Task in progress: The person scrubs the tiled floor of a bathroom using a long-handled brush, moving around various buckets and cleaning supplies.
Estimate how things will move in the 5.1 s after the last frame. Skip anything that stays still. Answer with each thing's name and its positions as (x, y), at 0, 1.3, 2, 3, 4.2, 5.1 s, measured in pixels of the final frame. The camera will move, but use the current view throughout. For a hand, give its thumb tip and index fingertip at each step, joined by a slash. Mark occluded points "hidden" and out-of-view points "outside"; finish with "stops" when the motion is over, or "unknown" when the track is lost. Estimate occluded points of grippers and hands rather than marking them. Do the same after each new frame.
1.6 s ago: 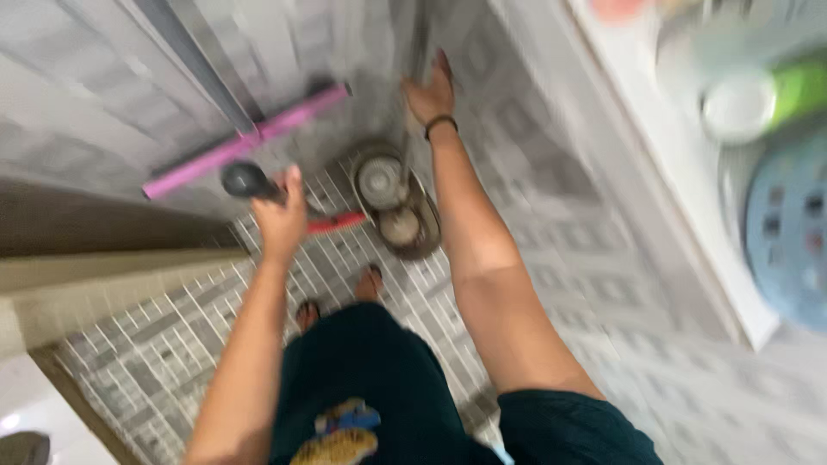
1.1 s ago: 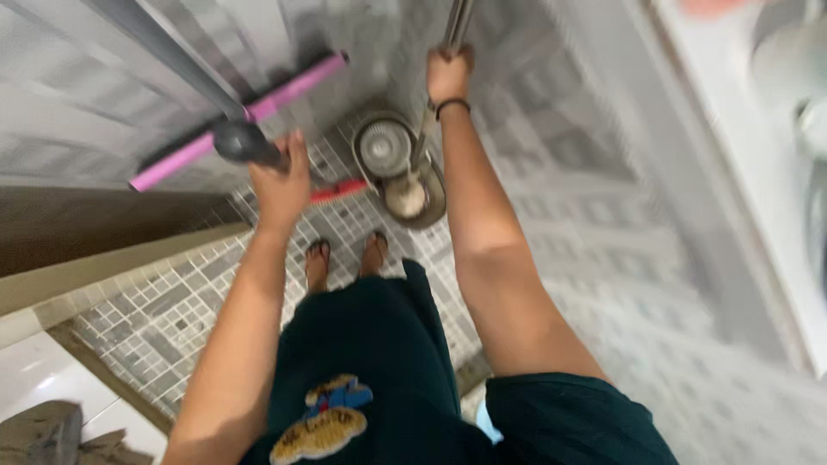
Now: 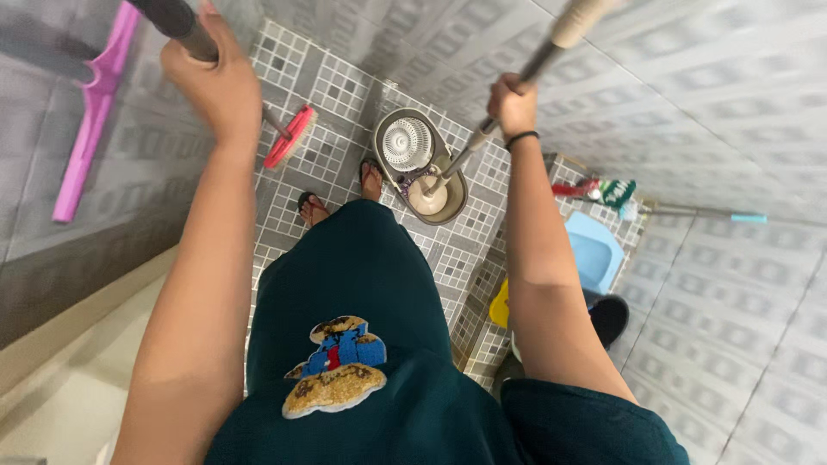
long-handled red scrub brush: (235, 80) (438, 180) (422, 204) (430, 230) (362, 295) (305, 245)
spin mop with steel and beige handle: (488, 127) (538, 124) stops
left hand: (211, 7)/(226, 59) (478, 215)/(484, 207) (437, 264)/(442, 265) (428, 275)/(436, 268) (401, 322)/(400, 317) (350, 248)/(333, 250)
right hand: (498, 87)/(504, 96) (571, 246)/(577, 257) (478, 323)/(481, 332) (484, 337)/(485, 344) (436, 407)/(442, 416) (377, 332)/(387, 342)

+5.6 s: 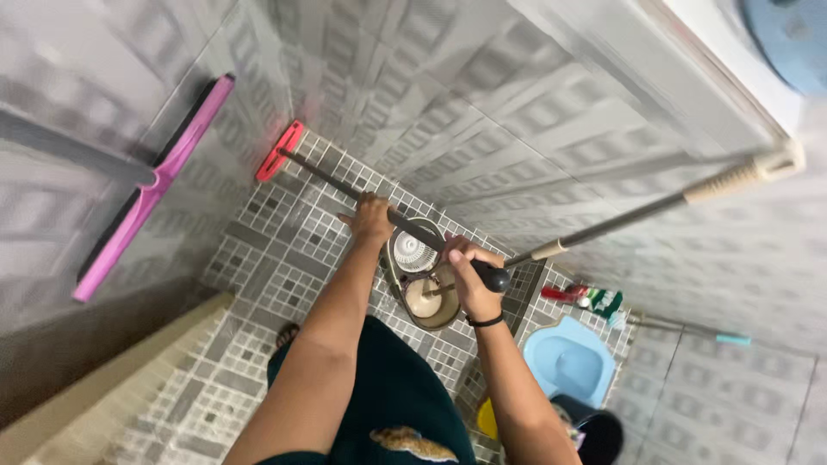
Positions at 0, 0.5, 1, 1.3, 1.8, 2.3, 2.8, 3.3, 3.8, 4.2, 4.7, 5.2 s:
long-handled red scrub brush: (362, 199) (349, 227) (342, 166) (383, 208) (329, 182) (336, 206) (358, 300) (363, 337) (341, 330) (367, 350) (328, 321) (335, 310)
left hand: (393, 215)/(392, 208) (366, 204)/(369, 217) (353, 153)/(357, 162) (404, 205)/(402, 217) (344, 187)/(347, 197) (350, 204)/(350, 213) (362, 282)/(357, 288) (352, 310)/(348, 313) (344, 301)/(343, 303) (375, 364)/(375, 352) (334, 322)/(336, 316) (339, 317)/(335, 292)
right hand: (450, 252)/(462, 272) (468, 219)/(474, 221) (338, 203)/(365, 216) (353, 274)/(382, 280) (304, 276)/(337, 287) (291, 307)/(323, 316) (348, 446)/(378, 444) outside outside outside outside/(338, 462) outside/(322, 431)

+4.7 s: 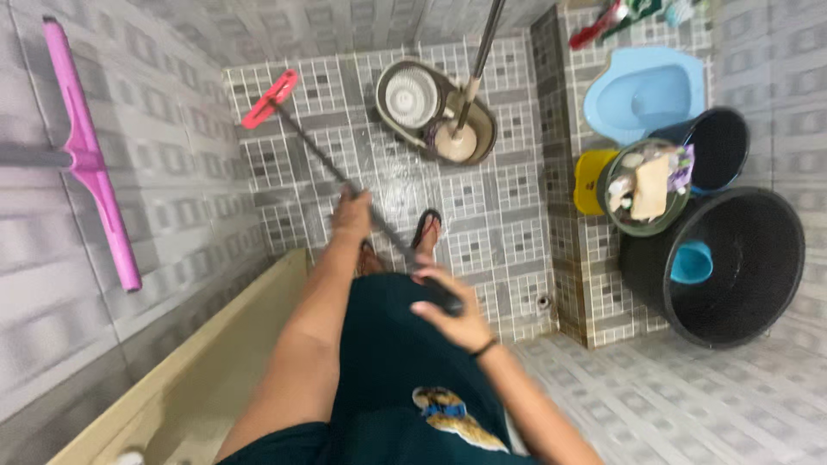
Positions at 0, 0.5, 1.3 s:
long-handled red scrub brush: (348, 187) (352, 177) (324, 162)
left hand: (372, 196)/(370, 190) (373, 190)/(356, 172) (379, 176)/(354, 175)
right hand: (414, 310)/(416, 275) (400, 301)/(400, 268) (404, 276)/(392, 258)

